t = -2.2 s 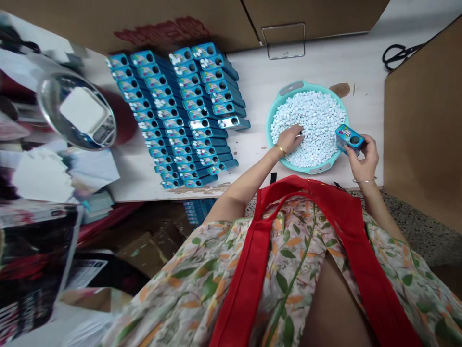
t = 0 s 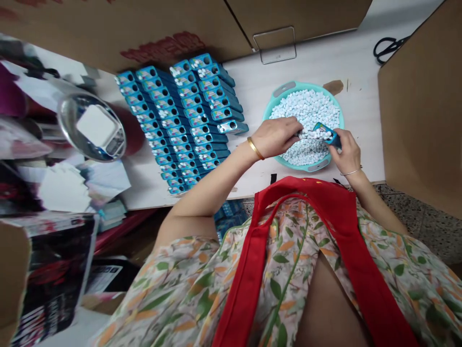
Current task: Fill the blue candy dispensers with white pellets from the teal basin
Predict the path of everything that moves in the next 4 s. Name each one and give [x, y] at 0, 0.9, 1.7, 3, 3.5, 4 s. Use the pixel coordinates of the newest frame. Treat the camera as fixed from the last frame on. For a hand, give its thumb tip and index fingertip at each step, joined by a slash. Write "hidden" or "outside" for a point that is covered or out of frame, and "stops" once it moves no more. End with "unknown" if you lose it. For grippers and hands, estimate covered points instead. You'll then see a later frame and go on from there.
metal scoop: [309, 135] [298, 133] [308, 135] [236, 136] [270, 143] [297, 144]
blue candy dispenser: [327, 135] [335, 134] [326, 134] [242, 144] [234, 134] [234, 134]
left hand: [297, 138]/[300, 134] [297, 139]/[300, 136] [295, 138]/[298, 135] [235, 146]/[230, 143] [259, 149]/[261, 146] [295, 150]/[298, 148]
right hand: [328, 144]/[330, 131] [334, 145]/[341, 132] [327, 144]/[328, 130] unknown

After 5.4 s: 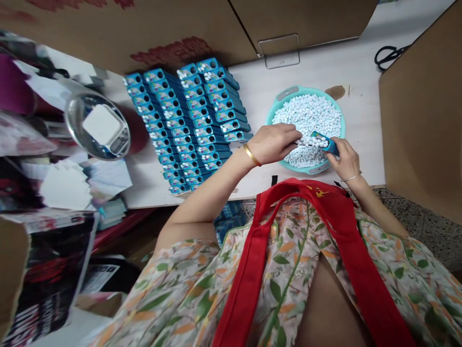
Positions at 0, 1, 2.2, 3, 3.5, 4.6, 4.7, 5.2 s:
metal scoop: [309, 142] [301, 134] [313, 142] [302, 141] [311, 138] [300, 133] stops
blue candy dispenser: [325, 144] [341, 137] [321, 143] [346, 138] [327, 138] [312, 139] [313, 141] [324, 142]
left hand: [296, 144]/[298, 142] [297, 140]/[301, 135] [304, 140]/[304, 142] [302, 145]/[305, 138] [299, 141]/[303, 138] [298, 138]/[303, 133] [298, 139]/[303, 133] [288, 140]/[291, 133]
right hand: [326, 153]/[326, 139] [337, 149]/[345, 135] [323, 152]/[323, 139] [340, 149]/[350, 138] [328, 149]/[329, 136] [314, 143]/[315, 131] [315, 146]/[316, 134] [321, 150]/[327, 138]

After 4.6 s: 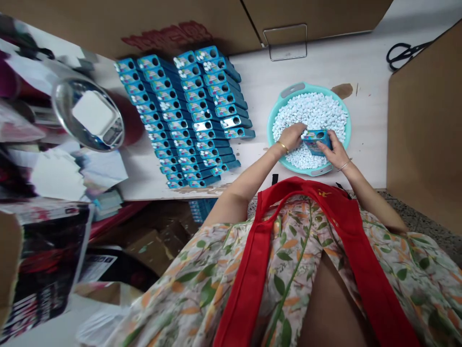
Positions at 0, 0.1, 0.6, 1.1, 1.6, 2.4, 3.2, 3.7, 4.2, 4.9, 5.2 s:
metal scoop: [304, 132] [304, 134] [302, 135] [316, 145] [309, 136] [301, 145] [232, 133] [285, 146] [282, 158] [302, 144] [303, 142]
blue candy dispenser: [316, 140] [317, 143] [329, 144] [322, 146] [311, 147] [290, 158] [242, 141] stops
left hand: [301, 137]/[307, 132] [301, 138]/[306, 132] [292, 142]/[296, 134] [303, 143]/[304, 145] [297, 148]/[297, 131] [293, 167]/[290, 147] [237, 140]/[229, 127] [281, 152]/[279, 148] [276, 160]/[278, 158] [305, 145]/[304, 138] [304, 142]/[304, 136]
right hand: [318, 145]/[320, 132] [319, 148]/[320, 135] [325, 152]/[332, 140] [317, 152]/[319, 140] [309, 153]/[314, 139] [294, 162]/[296, 146] [326, 189]/[323, 173] outside unknown

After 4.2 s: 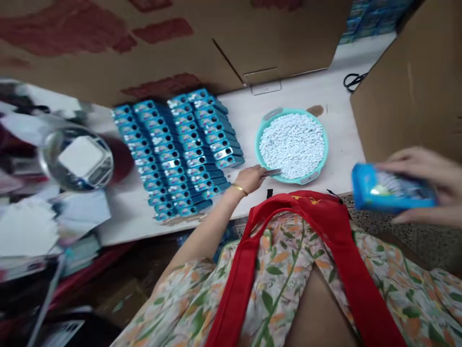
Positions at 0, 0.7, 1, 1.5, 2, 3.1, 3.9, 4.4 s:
metal scoop: [271, 173] [288, 158] [289, 155] [282, 151] [293, 153] [288, 151] [297, 152] [272, 152]
blue candy dispenser: hidden [332, 226] [332, 225] [331, 184] [308, 152] [323, 152] [305, 152] [316, 149]
left hand: [265, 175]/[268, 173] [292, 158]/[290, 152] [290, 155]/[289, 150] [281, 155]/[281, 150] [281, 158]/[283, 154] [287, 157]/[290, 152] [285, 154]/[287, 153] [265, 156]/[267, 153]

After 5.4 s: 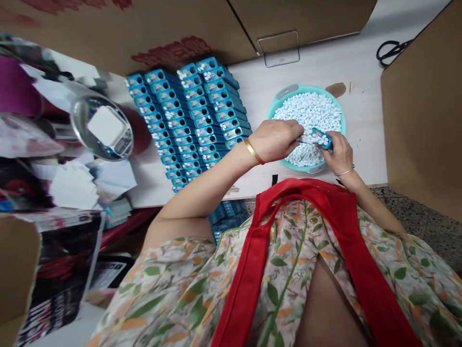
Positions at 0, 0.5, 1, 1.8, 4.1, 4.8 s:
metal scoop: [309, 139] [285, 130] [301, 141] [315, 141] [284, 149] [293, 145]
blue candy dispenser: [322, 138] [328, 139] [344, 138] [319, 140] hidden hidden
blue candy dispenser: hidden hidden hidden hidden [377, 196] [340, 166]
left hand: [296, 141]/[300, 138] [276, 137]/[279, 134] [302, 145]/[304, 140] [301, 141]/[302, 142] [285, 154]/[283, 151] [295, 149]/[294, 145]
right hand: [317, 145]/[321, 134] [321, 146]/[329, 135] [336, 146]/[349, 136] [312, 145]/[317, 135] [376, 211]/[368, 184] [340, 160]/[347, 153]

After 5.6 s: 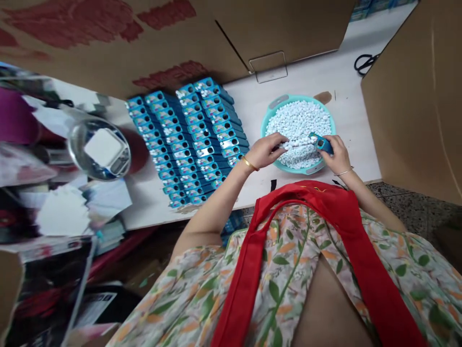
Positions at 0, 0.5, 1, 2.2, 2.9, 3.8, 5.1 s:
metal scoop: [296, 144] [302, 143] [285, 144] [303, 140] [295, 147] [302, 136] [305, 141]
blue candy dispenser: [321, 144] [311, 143] [327, 138] [314, 139] [336, 134] [315, 141] [311, 141]
left hand: [286, 151]/[288, 144] [291, 143]/[292, 143] [279, 149]/[281, 146] [292, 140]/[293, 142] [296, 149]/[297, 145] [286, 139]/[287, 137] [292, 140]/[294, 142]
right hand: [321, 150]/[318, 138] [313, 151]/[310, 139] [325, 147]/[330, 135] [315, 149]/[314, 136] [331, 143]/[339, 132] [315, 148]/[315, 137] [313, 150]/[311, 137]

